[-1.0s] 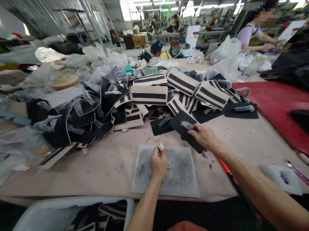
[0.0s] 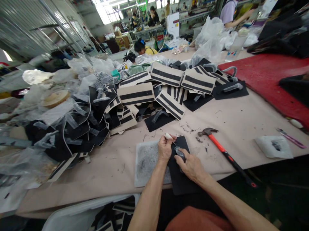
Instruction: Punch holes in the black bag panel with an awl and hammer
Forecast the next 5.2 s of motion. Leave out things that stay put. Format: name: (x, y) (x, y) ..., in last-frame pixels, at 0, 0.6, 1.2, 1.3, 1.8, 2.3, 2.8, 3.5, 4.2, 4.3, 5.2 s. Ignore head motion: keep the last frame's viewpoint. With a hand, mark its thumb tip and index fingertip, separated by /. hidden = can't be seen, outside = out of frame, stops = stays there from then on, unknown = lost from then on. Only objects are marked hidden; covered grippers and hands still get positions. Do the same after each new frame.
black bag panel with wrapped handle: (182, 166) (182, 165) (184, 166) (184, 166) (184, 166) (184, 166) (184, 166) (184, 167) (185, 156) (185, 160) (185, 163)
claw hammer with red and black handle: (224, 151) (224, 151) (224, 151) (224, 152) (217, 134) (201, 143) (206, 140) (217, 150) stops
white-handled awl: (169, 137) (170, 137) (175, 139) (174, 139) (176, 139) (176, 140) (176, 139) (177, 139) (158, 134) (161, 135) (171, 134)
left hand: (172, 137)/(172, 136) (174, 137)/(173, 137) (179, 141)/(179, 140) (178, 142)/(179, 140) (179, 142)/(180, 140) (179, 143)/(180, 141) (179, 143)/(180, 141) (180, 143)/(179, 141) (165, 134)/(162, 134) (167, 136)/(166, 135) (175, 135)/(174, 134)
right hand: (177, 156)/(178, 150) (177, 156)/(179, 150) (208, 147)/(211, 141) (218, 149)/(220, 146) (212, 136)/(211, 143) (201, 140)/(205, 145) (203, 141)/(208, 148) (180, 157)/(173, 154) (184, 152)/(184, 144) (182, 156)/(183, 145) (179, 158)/(181, 152)

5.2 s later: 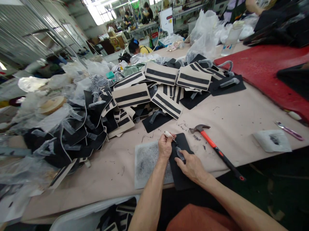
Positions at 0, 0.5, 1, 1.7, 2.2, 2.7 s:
claw hammer with red and black handle: (214, 148) (215, 146) (213, 130) (216, 132) (211, 144) (212, 146)
white-handled awl: (168, 135) (175, 138) (175, 137) (174, 136) (176, 139) (175, 139)
left hand: (172, 135)/(171, 134) (177, 140)/(177, 137) (177, 140)/(178, 138) (177, 141)/(178, 139) (177, 142)/(178, 135) (177, 141)/(178, 139)
right hand: (177, 158)/(179, 152) (206, 147)/(208, 142) (209, 135)/(208, 141) (206, 137)/(209, 142) (207, 142)/(209, 146) (178, 152)/(172, 150)

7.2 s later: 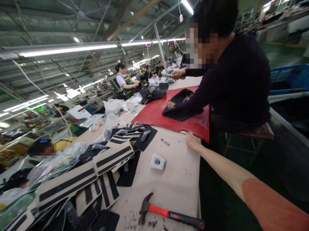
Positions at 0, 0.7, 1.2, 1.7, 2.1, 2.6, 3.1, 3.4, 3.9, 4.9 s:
white-handled awl: (184, 132) (169, 135) stops
white-handled awl: hidden hidden (166, 216) (167, 160) (154, 155) (156, 156) (154, 157) (154, 156) (153, 155) (157, 151)
right hand: (187, 139)/(187, 136) (169, 135)/(172, 135) (167, 220)/(165, 212) (165, 157)/(165, 159) (150, 153)/(153, 153) (152, 154)/(154, 154) (152, 154)/(154, 154) (152, 154)/(154, 154) (151, 152)/(153, 152) (154, 152)/(155, 152)

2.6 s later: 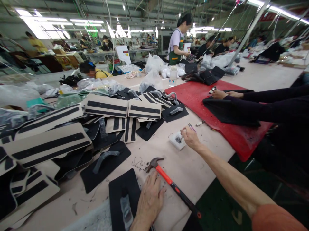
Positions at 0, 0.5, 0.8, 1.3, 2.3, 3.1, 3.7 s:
right hand: (182, 129)/(182, 130) (182, 129)/(182, 130) (182, 128)/(182, 129) (182, 126)/(181, 127) (185, 128)/(184, 128) (183, 141)/(184, 141) (187, 138)/(186, 138)

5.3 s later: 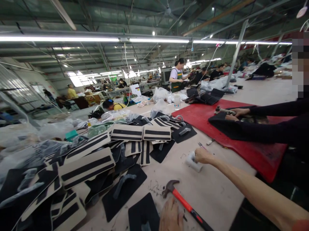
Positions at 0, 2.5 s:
white-handled awl: (195, 156) (193, 165)
right hand: (194, 158)/(196, 158) (193, 154)/(190, 149)

